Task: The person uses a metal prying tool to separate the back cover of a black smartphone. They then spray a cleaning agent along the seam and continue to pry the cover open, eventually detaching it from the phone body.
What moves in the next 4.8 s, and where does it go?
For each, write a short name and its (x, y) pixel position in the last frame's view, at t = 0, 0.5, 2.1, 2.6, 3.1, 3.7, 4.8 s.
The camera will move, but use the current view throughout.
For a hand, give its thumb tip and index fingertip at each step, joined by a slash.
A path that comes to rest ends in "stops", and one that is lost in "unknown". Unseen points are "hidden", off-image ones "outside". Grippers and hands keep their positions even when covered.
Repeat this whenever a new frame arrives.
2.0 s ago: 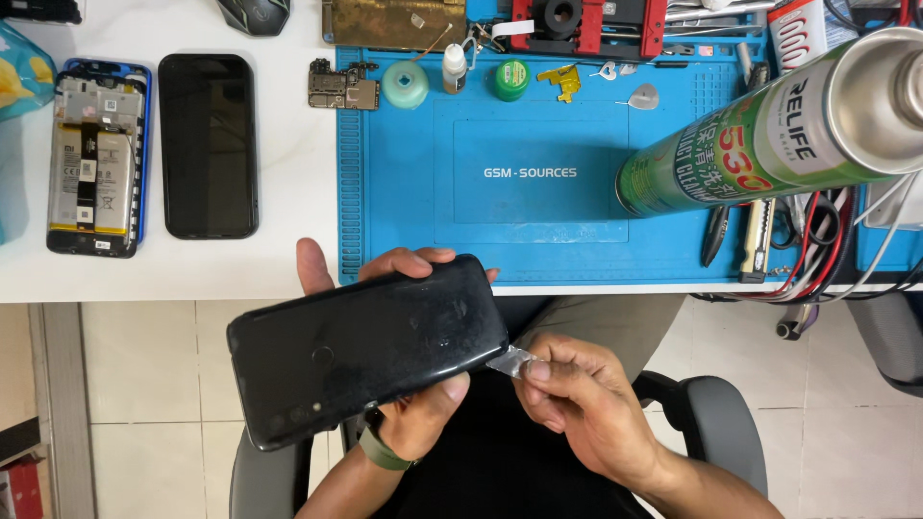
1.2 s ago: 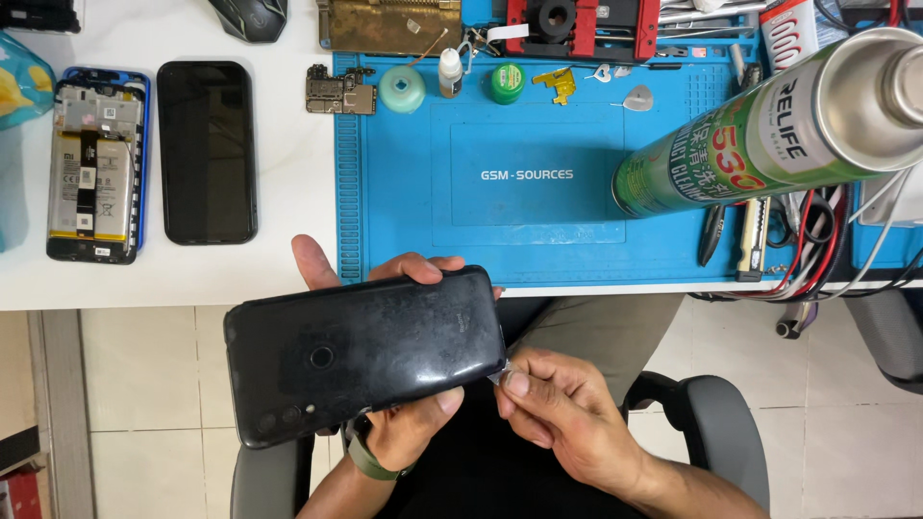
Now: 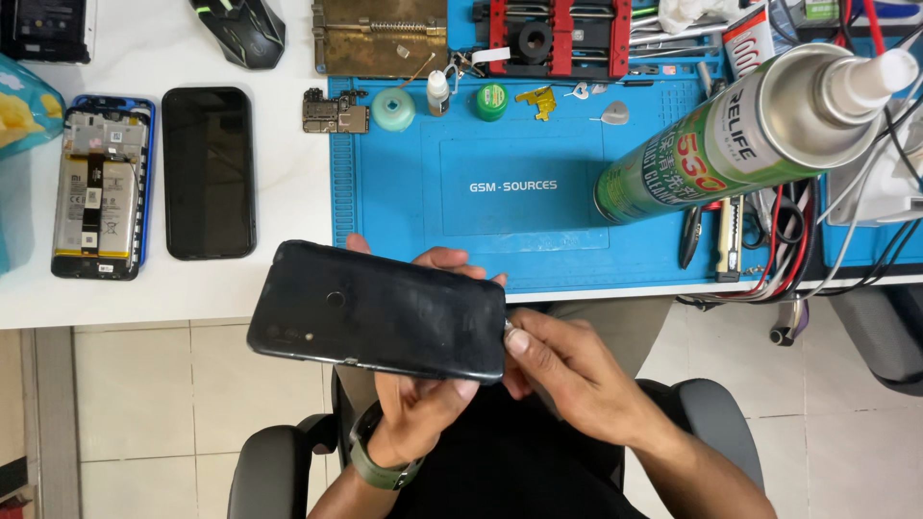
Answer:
black smartphone with rear fingerprint sensor: (378, 313) (388, 278) (373, 290) (387, 283) (388, 287) (381, 286) (412, 259)
thin silvery prying strip: (509, 329) (515, 390) (514, 365) (521, 381) (547, 360) (503, 329) (518, 334)
green contact cleaner spray can: (728, 150) (707, 177) (739, 125) (746, 119) stops
left hand: (467, 380)/(358, 242) (432, 343)/(433, 258) (434, 356)/(380, 259) (456, 348)/(409, 253) (453, 356)/(412, 261) (429, 365)/(410, 255) (428, 349)/(323, 246)
right hand: (530, 338)/(527, 371) (672, 200)/(840, 101) (728, 158)/(856, 13) (507, 349)/(526, 378) (523, 336)/(540, 365) (515, 343)/(509, 367) (532, 337)/(534, 360)

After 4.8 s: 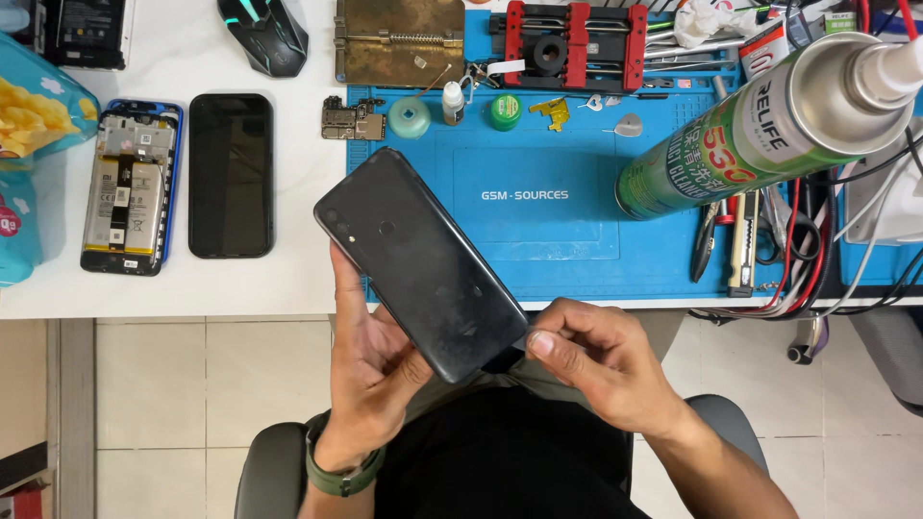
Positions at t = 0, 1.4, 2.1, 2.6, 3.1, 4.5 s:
black smartphone with rear fingerprint sensor: (421, 265) (443, 279) (446, 280) (443, 283) (450, 285) (479, 319)
thin silvery prying strip: (524, 343) (553, 351) (542, 343) (552, 354) (558, 346) (533, 365)
green contact cleaner spray can: (753, 137) (753, 137) (666, 398) (758, 181) (752, 147) (752, 147)
left hand: (434, 354)/(336, 250) (458, 377)/(381, 253) (457, 374)/(386, 251) (450, 382)/(388, 255) (463, 381)/(393, 262) (477, 409)/(428, 284)
right hand: (537, 346)/(539, 369) (838, 183)/outside (649, 441)/(592, 354) (774, 220)/(861, 70) unknown

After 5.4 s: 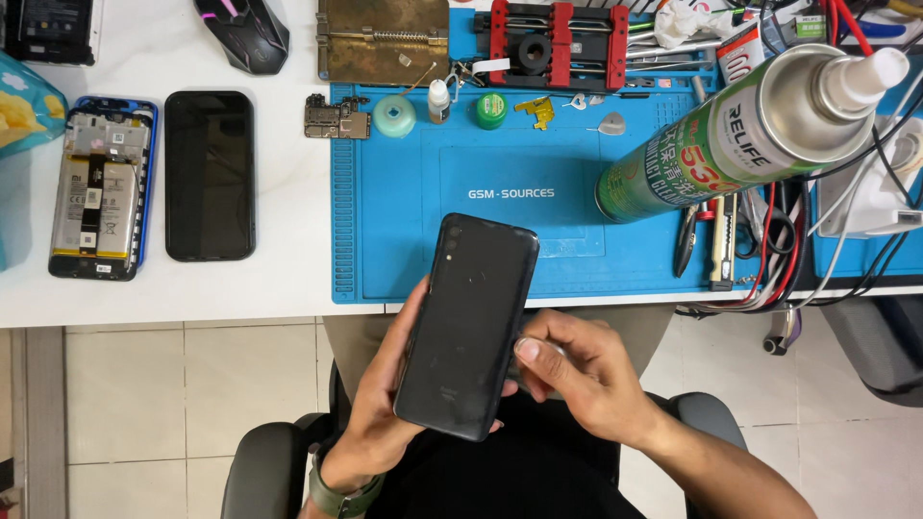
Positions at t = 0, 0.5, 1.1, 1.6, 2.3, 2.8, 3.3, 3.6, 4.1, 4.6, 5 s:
black smartphone with rear fingerprint sensor: (467, 327) (462, 324) (462, 322) (460, 327) (428, 305) (433, 311) (434, 316) (427, 318) (432, 330) (447, 335) (452, 344)
thin silvery prying strip: (516, 360) (511, 362) (516, 343) (521, 331) (531, 311) (522, 320) (521, 325) (535, 336) (532, 353) (511, 343) (509, 356)
green contact cleaner spray can: (733, 146) (733, 146) (733, 146) (733, 146) (721, 148) (649, 365) (647, 365) (704, 270) (709, 152) (718, 159) (718, 159)
left hand: (450, 405)/(422, 288) (459, 394)/(412, 290) (462, 390)/(411, 293) (461, 397)/(406, 296) (430, 365)/(390, 276) (429, 377)/(400, 278) (426, 381)/(401, 278) (413, 389)/(396, 279) (407, 390)/(398, 284) (438, 405)/(408, 292) (448, 403)/(411, 297)
right hand: (524, 352)/(524, 381) (518, 359)/(528, 389) (528, 351)/(532, 382) (528, 336)/(535, 365) (687, 170)/(885, 63) (602, 405)/(556, 318) (599, 405)/(556, 318) (670, 307)/(718, 151) (690, 196)/(847, 19) (529, 348)/(515, 358) (522, 369)/(518, 403)

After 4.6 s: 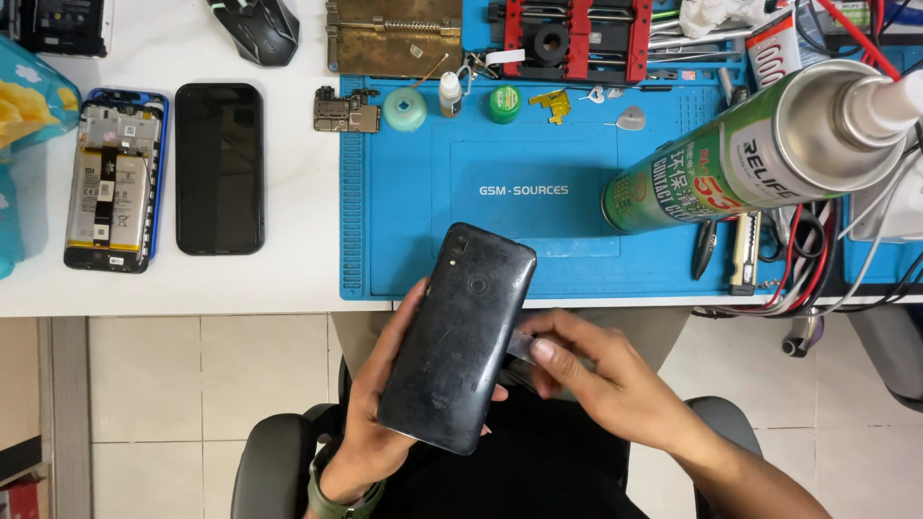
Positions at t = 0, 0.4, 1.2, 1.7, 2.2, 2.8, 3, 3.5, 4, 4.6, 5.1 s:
black smartphone with rear fingerprint sensor: (457, 339) (462, 347) (455, 351) (456, 355) (458, 365) (454, 370) (453, 373) (462, 376) (460, 376) (456, 369) (457, 381)
thin silvery prying strip: (522, 346) (520, 359) (522, 346) (513, 370) (528, 352) (530, 349) (529, 352) (543, 347) (547, 344) (533, 340) (546, 334)
left hand: (446, 410)/(418, 293) (457, 408)/(421, 298) (415, 403)/(419, 302) (441, 412)/(417, 306) (434, 418)/(422, 309) (429, 430)/(415, 313) (436, 434)/(414, 315) (434, 444)/(422, 316) (434, 445)/(421, 317) (433, 433)/(415, 314) (442, 427)/(414, 319)
right hand: (541, 352)/(526, 362) (533, 373)/(529, 408) (539, 353)/(536, 384) (524, 383)/(523, 415) (544, 364)/(541, 399) (547, 365)/(543, 395) (538, 373)/(536, 404) (559, 353)/(560, 388) (563, 347)/(566, 383) (545, 357)/(537, 390) (561, 340)/(557, 376)

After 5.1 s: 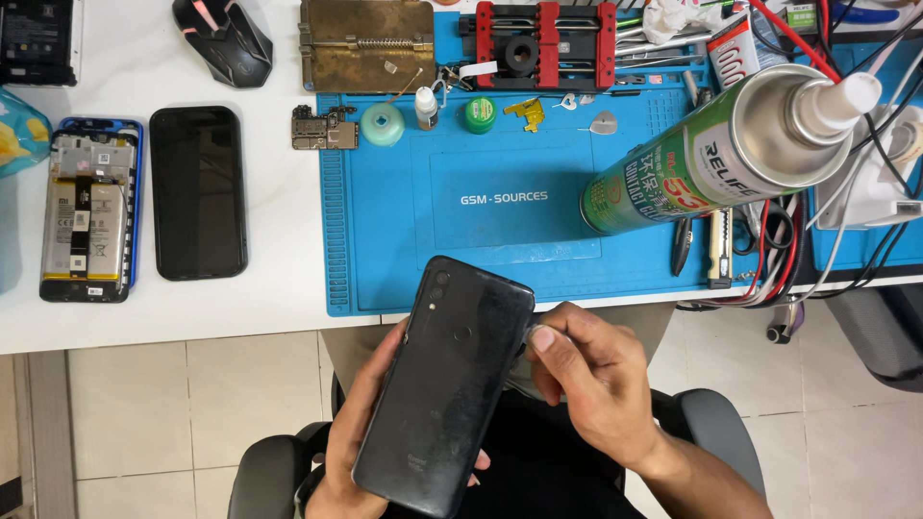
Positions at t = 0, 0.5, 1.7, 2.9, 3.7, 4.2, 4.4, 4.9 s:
black smartphone with rear fingerprint sensor: (444, 388) (460, 358) (385, 354) (400, 349) (433, 385) (444, 399) (441, 392) (448, 391)
thin silvery prying strip: (529, 336) (551, 332) (512, 308) (484, 298) (557, 362) (576, 410) (574, 380) (533, 357)
green contact cleaner spray can: (712, 159) (712, 159) (712, 159) (596, 323) (744, 134) (737, 137) (717, 144) (717, 153)
left hand: (431, 434)/(399, 329) (400, 412)/(435, 307) (399, 437)/(342, 312) (415, 425)/(355, 309) (453, 486)/(400, 317) (412, 474)/(434, 328) (420, 480)/(415, 325) (440, 434)/(417, 324)
right hand: (543, 340)/(543, 376) (569, 337)/(576, 377) (784, 165)/(880, 129) (551, 383)/(512, 309) (755, 134)/(834, 11) (745, 129)/(812, 48) (705, 164)/(838, 39) (544, 382)/(546, 418)

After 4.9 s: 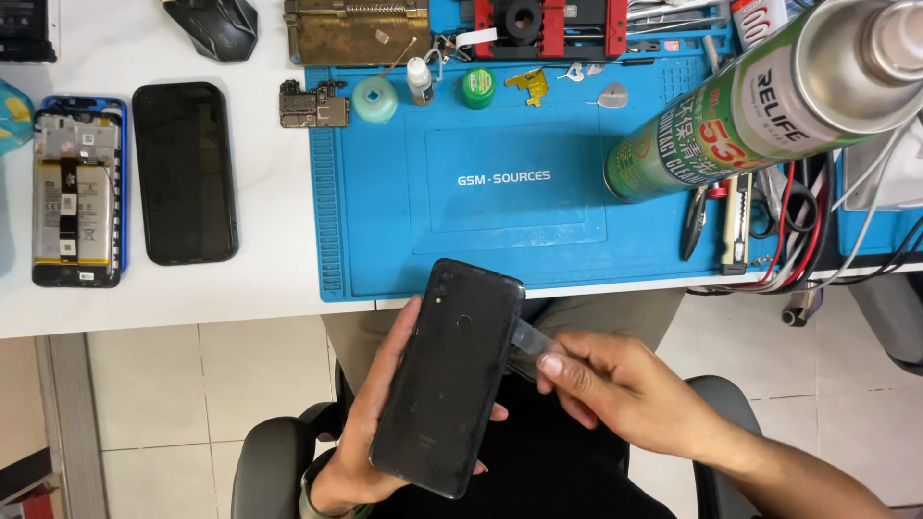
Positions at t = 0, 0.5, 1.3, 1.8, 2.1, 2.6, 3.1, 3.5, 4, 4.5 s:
black smartphone with rear fingerprint sensor: (447, 378) (455, 384) (371, 398) (312, 417) (331, 424) (104, 458) outside outside outside (17, 445)
thin silvery prying strip: (537, 343) (533, 355) (487, 327) (447, 357) (443, 339) (133, 328) outside outside (19, 331) (55, 319)
left hand: (437, 423)/(416, 309) (452, 444)/(427, 313) (369, 504)/(341, 334) (287, 518)/(290, 345) (319, 517)/(302, 359) (20, 502)/(41, 436) outside/(4, 441) outside outside outside
right hand: (547, 369)/(549, 405) (545, 374)/(548, 426) (508, 349)/(501, 389) (466, 369)/(501, 406) (454, 351)/(489, 384) (155, 233)/(239, 108) (172, 219)/(160, 124) (200, 227)/(222, 138) (205, 219)/(254, 138) (271, 215)/(256, 156)

